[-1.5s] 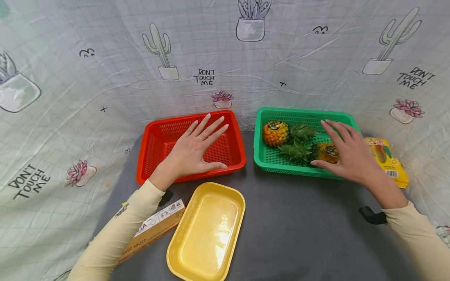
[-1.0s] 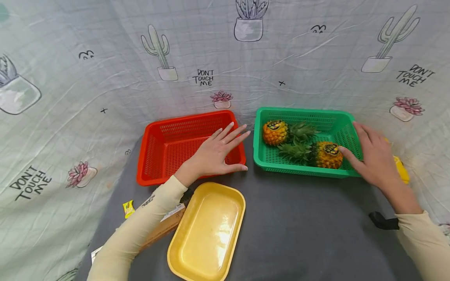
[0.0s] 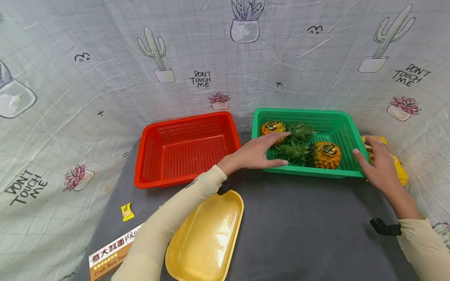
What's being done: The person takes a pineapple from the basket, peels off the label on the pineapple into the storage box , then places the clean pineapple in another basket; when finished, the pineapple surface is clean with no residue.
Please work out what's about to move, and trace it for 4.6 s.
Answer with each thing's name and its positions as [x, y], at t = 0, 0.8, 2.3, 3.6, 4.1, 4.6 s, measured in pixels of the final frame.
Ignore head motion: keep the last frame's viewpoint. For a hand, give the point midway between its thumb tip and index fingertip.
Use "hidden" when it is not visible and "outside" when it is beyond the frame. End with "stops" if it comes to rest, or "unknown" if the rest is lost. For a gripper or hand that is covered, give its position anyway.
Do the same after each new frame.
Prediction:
small pineapple: [323, 156] [323, 156] [323, 156] [329, 155] [335, 154] [336, 152]
left hand: [288, 148] [312, 139] [326, 149] [327, 152] [332, 151] [333, 149]
right hand: [361, 142] [361, 146] [361, 151] stops

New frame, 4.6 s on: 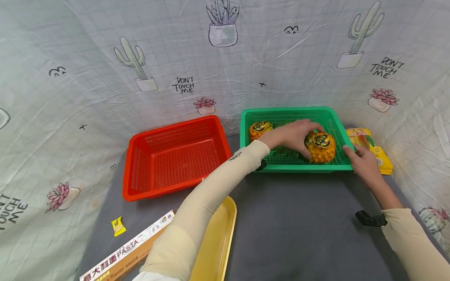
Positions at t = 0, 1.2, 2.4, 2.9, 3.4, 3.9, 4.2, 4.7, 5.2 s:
small pineapple: [319, 148] [317, 161] [317, 205] [314, 212] stops
black and yellow label: [322, 141] [324, 155] [323, 201] [319, 208] stops
left hand: [318, 145] [318, 158] [317, 203] [315, 209] [314, 208] [313, 209] [312, 210] [313, 209] [310, 207]
right hand: [344, 147] [343, 149] [344, 150] [341, 149] [342, 151] [348, 148] [354, 152] [360, 149] [342, 168]

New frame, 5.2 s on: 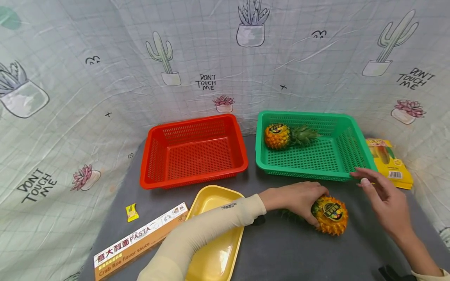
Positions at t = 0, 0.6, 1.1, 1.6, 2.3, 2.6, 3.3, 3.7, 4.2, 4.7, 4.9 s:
black and yellow label: [333, 212] [331, 208] [332, 209] [332, 209] [334, 209] [334, 210] [333, 209] [332, 204] [311, 193] [286, 188] [276, 189]
left hand: [324, 212] [323, 212] [322, 210] [323, 211] [330, 205] [331, 203] [327, 205] [326, 200] [308, 188] [282, 184] [272, 185]
right hand: [361, 176] [339, 197] [329, 207] stops

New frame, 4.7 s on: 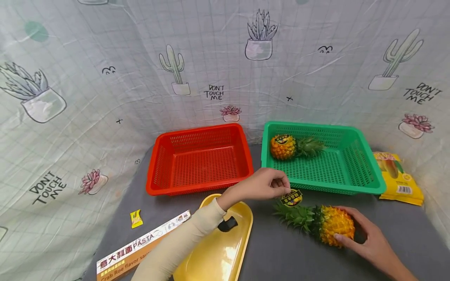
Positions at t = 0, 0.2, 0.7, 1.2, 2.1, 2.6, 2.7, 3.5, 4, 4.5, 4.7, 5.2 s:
black and yellow label: [292, 197] [282, 199] [259, 204] [246, 213] [240, 226] [239, 228] stops
left hand: [288, 194] [277, 194] [255, 201] [240, 207] [234, 220] [230, 218] [228, 217] [229, 213] [231, 213] [263, 209] [273, 208] [300, 203]

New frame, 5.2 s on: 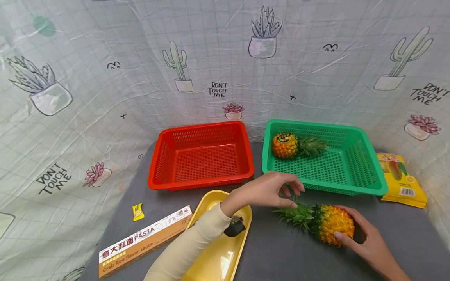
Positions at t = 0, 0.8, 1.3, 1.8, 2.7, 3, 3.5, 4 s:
left hand: [299, 201] [321, 204] [327, 214] [328, 220] [327, 223] stops
right hand: [336, 217] [336, 218] [336, 219] [336, 219] [336, 218] [335, 218] [346, 208] [376, 184]

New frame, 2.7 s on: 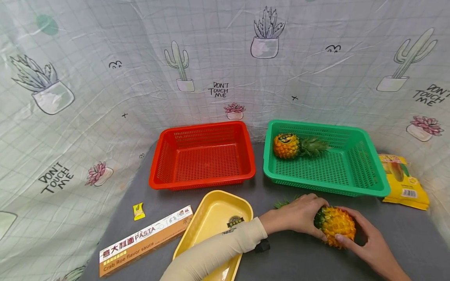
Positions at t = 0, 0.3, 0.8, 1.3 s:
right hand: [337, 220] [336, 219] [348, 210] [378, 185]

